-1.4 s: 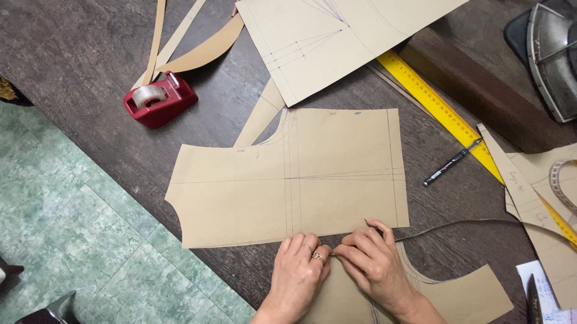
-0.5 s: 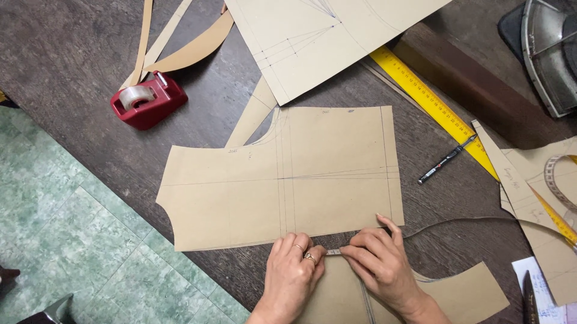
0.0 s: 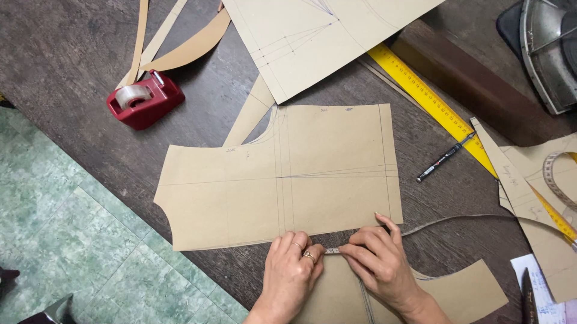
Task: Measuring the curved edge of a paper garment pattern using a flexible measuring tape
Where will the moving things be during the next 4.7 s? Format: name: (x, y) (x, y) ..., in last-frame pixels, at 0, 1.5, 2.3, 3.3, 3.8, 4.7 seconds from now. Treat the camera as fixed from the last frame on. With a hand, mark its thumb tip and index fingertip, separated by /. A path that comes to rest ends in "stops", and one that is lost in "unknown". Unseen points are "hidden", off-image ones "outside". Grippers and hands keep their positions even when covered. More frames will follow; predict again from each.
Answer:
flexible measuring tape: (333, 250) (339, 251) (355, 248) (353, 248) (349, 250) (348, 249)
left hand: (324, 251)/(319, 247) (336, 251)/(331, 249) (337, 249)/(333, 247) stops
right hand: (344, 252)/(342, 250) (347, 253)/(343, 249) (378, 248)/(377, 237) (368, 252)/(367, 249) (364, 253)/(361, 249) (361, 251)/(359, 247)

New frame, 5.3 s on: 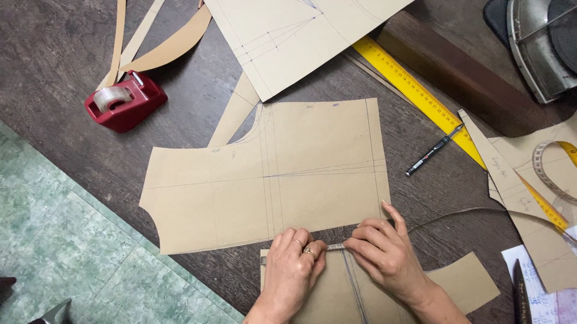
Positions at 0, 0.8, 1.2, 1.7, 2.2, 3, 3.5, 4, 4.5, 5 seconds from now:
flexible measuring tape: (336, 247) (344, 245) (351, 243) (356, 242) (364, 240) (371, 239) stops
left hand: (326, 248)/(323, 243) (339, 244)/(335, 245) (341, 245)/(338, 243) stops
right hand: (350, 246)/(347, 244) (350, 247)/(347, 243) (358, 247)/(359, 235) (374, 242)/(372, 240) (388, 239)/(386, 236) (400, 238)/(396, 237) stops

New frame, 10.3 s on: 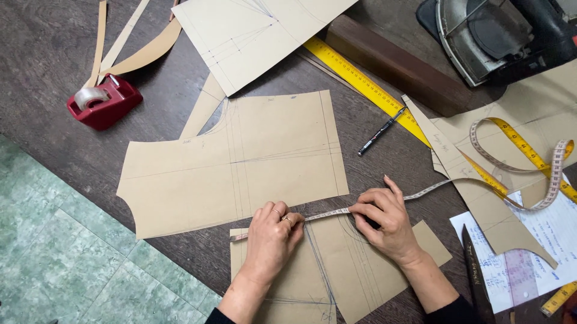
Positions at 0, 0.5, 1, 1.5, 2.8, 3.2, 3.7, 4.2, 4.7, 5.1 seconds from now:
flexible measuring tape: (328, 214) (328, 214) (329, 213) (329, 213) (328, 213) (329, 212) (341, 210) (347, 210) stops
right hand: (355, 211)/(352, 212) (355, 212)/(353, 212) (356, 211)/(353, 211) (355, 211)/(353, 212) (355, 211)/(353, 210) (356, 211)/(353, 211) (379, 211)/(378, 199) (361, 264)/(358, 238) (377, 265)/(369, 241) (352, 249)/(345, 224)

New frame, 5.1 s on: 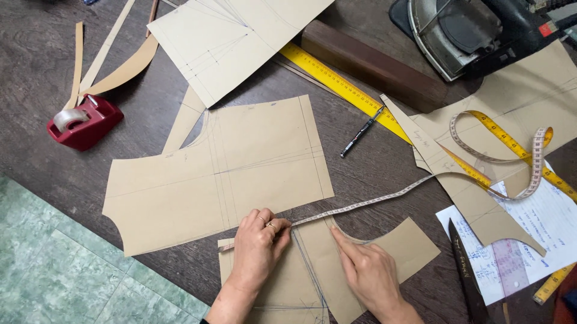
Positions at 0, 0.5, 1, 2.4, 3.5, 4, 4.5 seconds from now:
flexible measuring tape: (334, 212) (334, 212) (348, 203) (361, 255) (333, 249) (328, 234) (326, 230)
left hand: (289, 227)/(288, 225) (289, 228)/(287, 225) (298, 231)/(295, 228) (307, 268)/(310, 264) (313, 245)/(305, 243) (309, 225)/(311, 224) (308, 221)/(316, 220)
right hand: (341, 251)/(332, 227) (339, 248)/(329, 225) (380, 239)/(382, 218) (421, 284)/(424, 260) (348, 257)/(347, 256) (330, 240)/(330, 236) (329, 236)/(330, 238)

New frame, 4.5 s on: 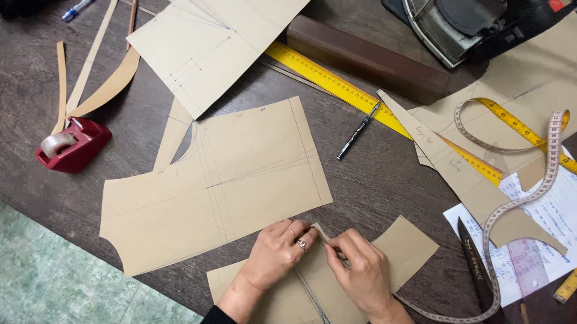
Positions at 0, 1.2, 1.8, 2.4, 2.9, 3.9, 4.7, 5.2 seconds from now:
flexible measuring tape: (326, 240) (326, 239) (325, 239) (325, 238) (325, 238) (331, 243) (337, 247) (352, 256)
left hand: (307, 232)/(315, 230) (310, 233)/(318, 228) (309, 235)/(318, 229) (310, 234)/(317, 228) (310, 234)/(317, 229) (316, 231)/(311, 236) (328, 242)/(322, 244) (324, 242)/(321, 244)
right hand: (329, 246)/(331, 249) (328, 244)/(331, 247) (328, 245)/(331, 246) (328, 244)/(331, 247) (328, 244)/(331, 247) (338, 247)/(338, 248) (337, 250)/(339, 248) (353, 263)/(355, 252)

